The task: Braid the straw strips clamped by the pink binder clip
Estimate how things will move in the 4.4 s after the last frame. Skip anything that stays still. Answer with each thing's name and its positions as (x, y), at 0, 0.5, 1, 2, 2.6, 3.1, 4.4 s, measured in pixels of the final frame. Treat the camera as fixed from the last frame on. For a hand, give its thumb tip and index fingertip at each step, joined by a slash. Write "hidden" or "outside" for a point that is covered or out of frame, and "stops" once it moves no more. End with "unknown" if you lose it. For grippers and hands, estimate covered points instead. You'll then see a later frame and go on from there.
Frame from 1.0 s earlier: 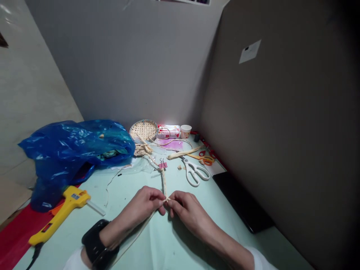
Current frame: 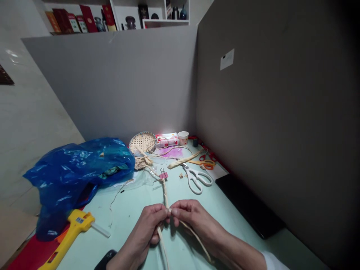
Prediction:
bunch of pale straw strips: (168, 210) (166, 218) (165, 215) (172, 213) (170, 215) (169, 217) (168, 218)
left hand: (172, 208)/(167, 219) (171, 212)/(167, 221) (171, 214)/(170, 222) (181, 233)/(179, 246) (175, 212)/(172, 221) (173, 211)/(168, 227) (166, 220)/(168, 238)
right hand: (171, 209)/(173, 223) (178, 237)/(170, 237) (173, 203)/(171, 199) (169, 208)/(168, 217) (170, 215)/(171, 227) (177, 218)/(177, 224) (169, 217)/(179, 234)

